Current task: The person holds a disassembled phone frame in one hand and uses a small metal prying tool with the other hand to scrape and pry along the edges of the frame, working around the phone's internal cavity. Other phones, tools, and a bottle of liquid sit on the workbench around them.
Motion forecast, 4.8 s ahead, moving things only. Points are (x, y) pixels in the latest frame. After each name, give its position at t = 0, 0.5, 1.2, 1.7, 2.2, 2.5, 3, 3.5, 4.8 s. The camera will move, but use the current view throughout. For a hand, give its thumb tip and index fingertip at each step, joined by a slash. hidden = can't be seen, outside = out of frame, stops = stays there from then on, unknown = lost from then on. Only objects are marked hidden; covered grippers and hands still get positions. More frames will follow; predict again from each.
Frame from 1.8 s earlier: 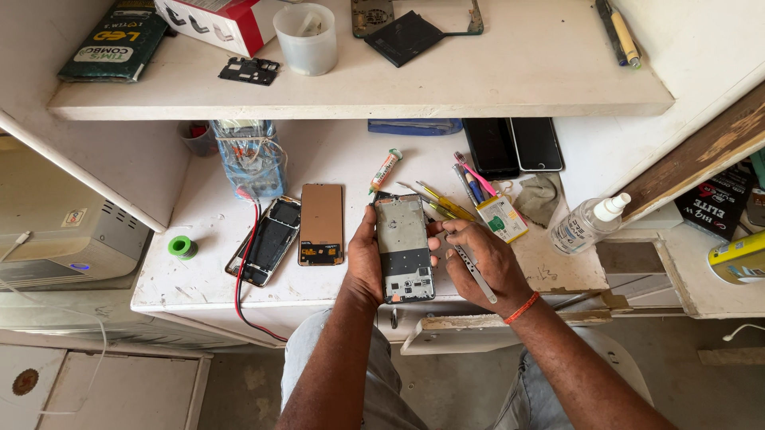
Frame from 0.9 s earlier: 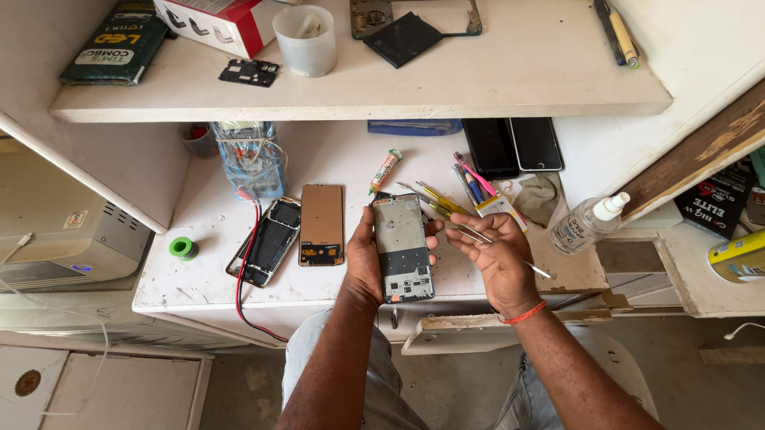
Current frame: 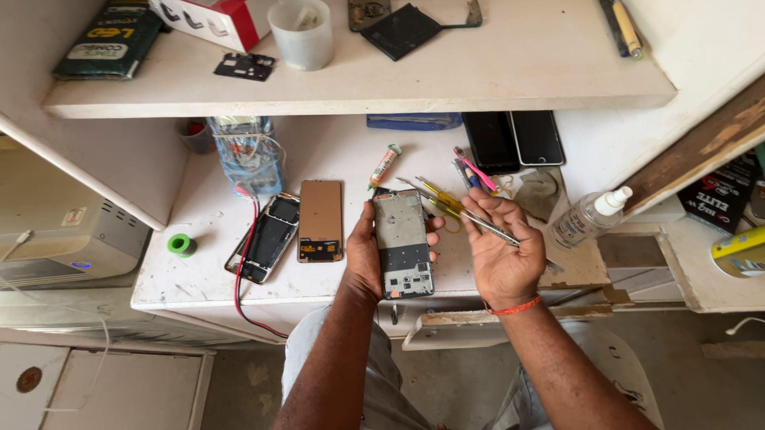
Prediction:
disassembled phone frame: (403, 244) (400, 242) (396, 233) (398, 234) (400, 233) (400, 233) (398, 232) (395, 231) (391, 231)
thin metal prying tool: (480, 222) (487, 269) (488, 282) (479, 281) (475, 272) (472, 277) (474, 276) (445, 303) (430, 304)
right hand: (520, 218)/(490, 201) (497, 246)/(462, 252) (459, 286)/(457, 279) (448, 286)/(445, 281) (444, 281)/(444, 279) (441, 284)/(440, 279) (442, 284)/(444, 279) (418, 298)/(419, 291) (400, 301)/(400, 292)

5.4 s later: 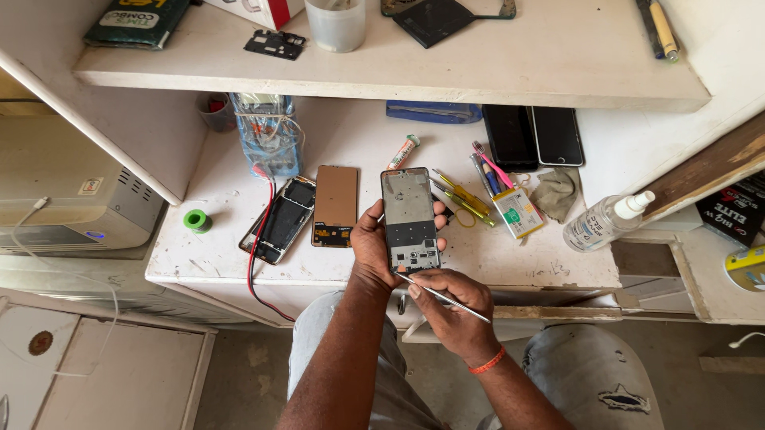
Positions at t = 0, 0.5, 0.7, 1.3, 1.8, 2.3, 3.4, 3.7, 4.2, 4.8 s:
thin metal prying tool: (445, 299) (441, 299) (443, 298) (437, 294) (437, 298) (434, 299) (440, 293) (448, 293) (464, 276) (489, 297)
right hand: (414, 289)/(415, 281) (413, 291)/(415, 283) (413, 290)/(415, 281) (407, 286)/(408, 279) (408, 288)/(409, 281) (404, 287)/(405, 279) (410, 278)/(410, 270) (421, 284)/(422, 277) (465, 266)/(456, 267) (469, 267)/(472, 255)

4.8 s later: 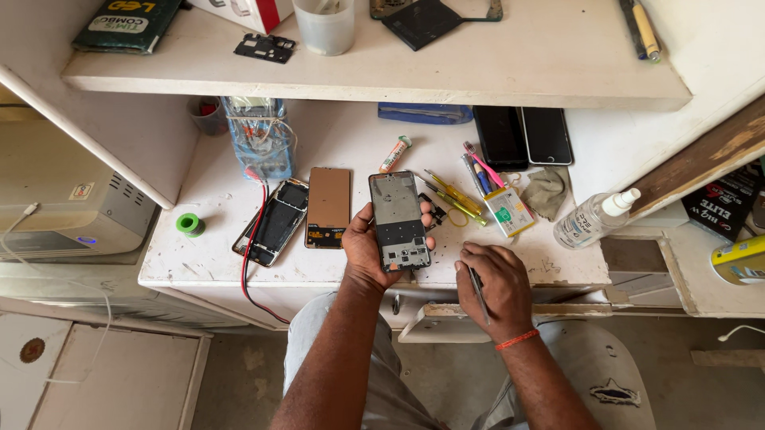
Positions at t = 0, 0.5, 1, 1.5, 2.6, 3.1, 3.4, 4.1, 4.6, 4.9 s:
thin metal prying tool: (479, 294) (482, 294) (490, 287) (415, 300) (411, 303) (403, 294) (397, 297) (405, 294) (418, 289) (419, 300)
right hand: (459, 265)/(462, 253) (465, 271)/(463, 247) (476, 258)/(466, 251) (406, 279)/(394, 266) (407, 274)/(409, 268) (399, 267)/(400, 258) (397, 270)/(399, 266) (396, 270)/(396, 265) (414, 275)/(410, 270) (412, 280)/(402, 265)

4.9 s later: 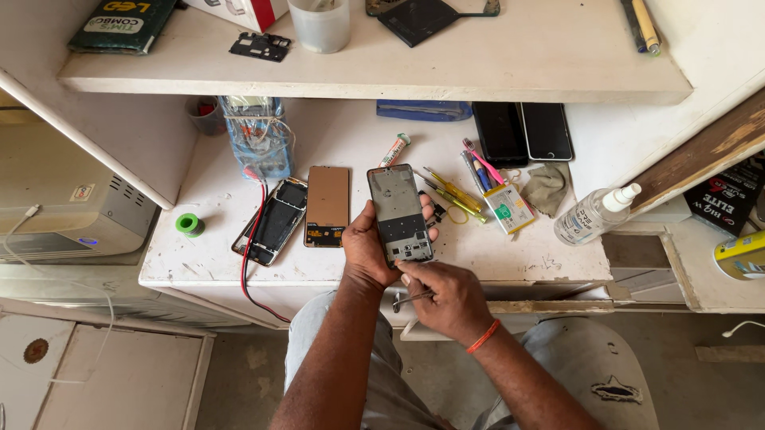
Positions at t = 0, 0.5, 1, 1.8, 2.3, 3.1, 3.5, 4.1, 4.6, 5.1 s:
thin metal prying tool: (416, 296) (407, 305) (516, 267) (485, 256) (483, 232) (483, 230) (483, 230) (471, 243) (477, 247) (451, 256)
left hand: (367, 197)/(410, 187) (363, 200)/(403, 184) (365, 195)/(408, 179) (364, 195)/(413, 188) (375, 191)/(427, 190) stops
right hand: (409, 276)/(398, 261) (408, 291)/(392, 263) (497, 233)/(468, 225) (463, 255)/(464, 245) (464, 241)/(459, 241) (461, 242)/(457, 242) (458, 242)/(456, 243) (443, 254)/(442, 254) (447, 255)/(445, 253) (421, 265)/(422, 259)

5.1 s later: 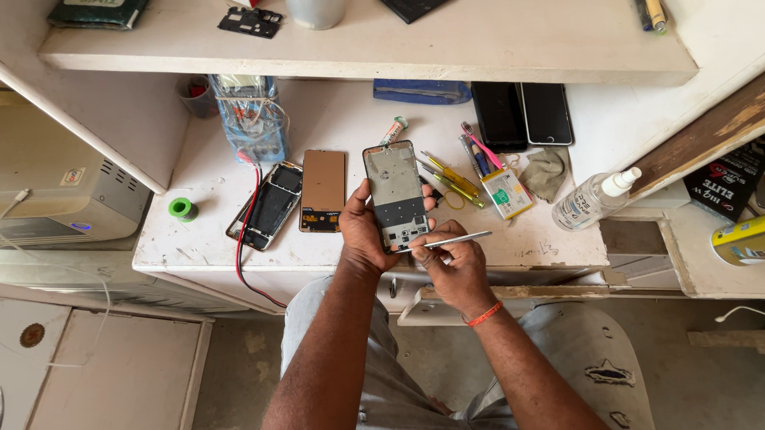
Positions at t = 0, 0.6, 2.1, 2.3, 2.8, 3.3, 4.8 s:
thin metal prying tool: (445, 242) (477, 230) (464, 232) (449, 235) (464, 229) (467, 230) (477, 229)
right hand: (414, 251)/(416, 245) (445, 237)/(448, 234) (433, 240)/(436, 238) (420, 244)/(423, 242) (433, 240)/(437, 238) (433, 239)/(438, 237) (442, 240)/(447, 236)

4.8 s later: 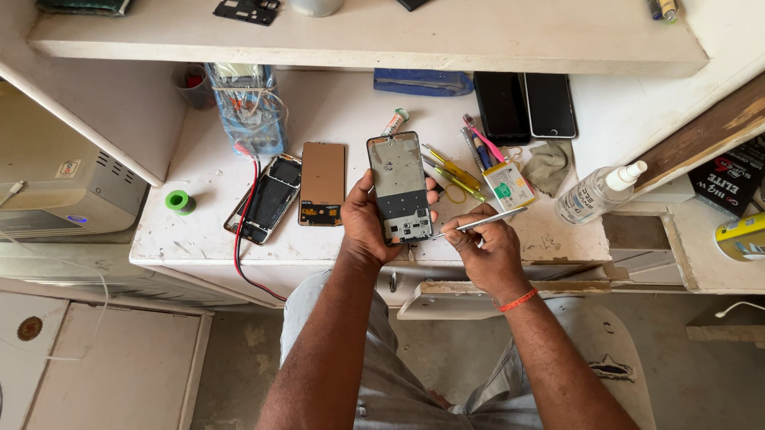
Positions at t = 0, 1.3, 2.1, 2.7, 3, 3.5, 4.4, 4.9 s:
thin metal prying tool: (479, 222) (475, 226) (441, 246) (467, 239) (468, 243) (470, 237) (421, 257) hidden
right hand: (444, 234)/(449, 230) (438, 234)/(442, 230) (406, 248)/(406, 238) (438, 239)/(436, 232) (438, 242)/(437, 232) (445, 237)/(441, 234) (432, 246)/(422, 238) (443, 223)/(447, 223)

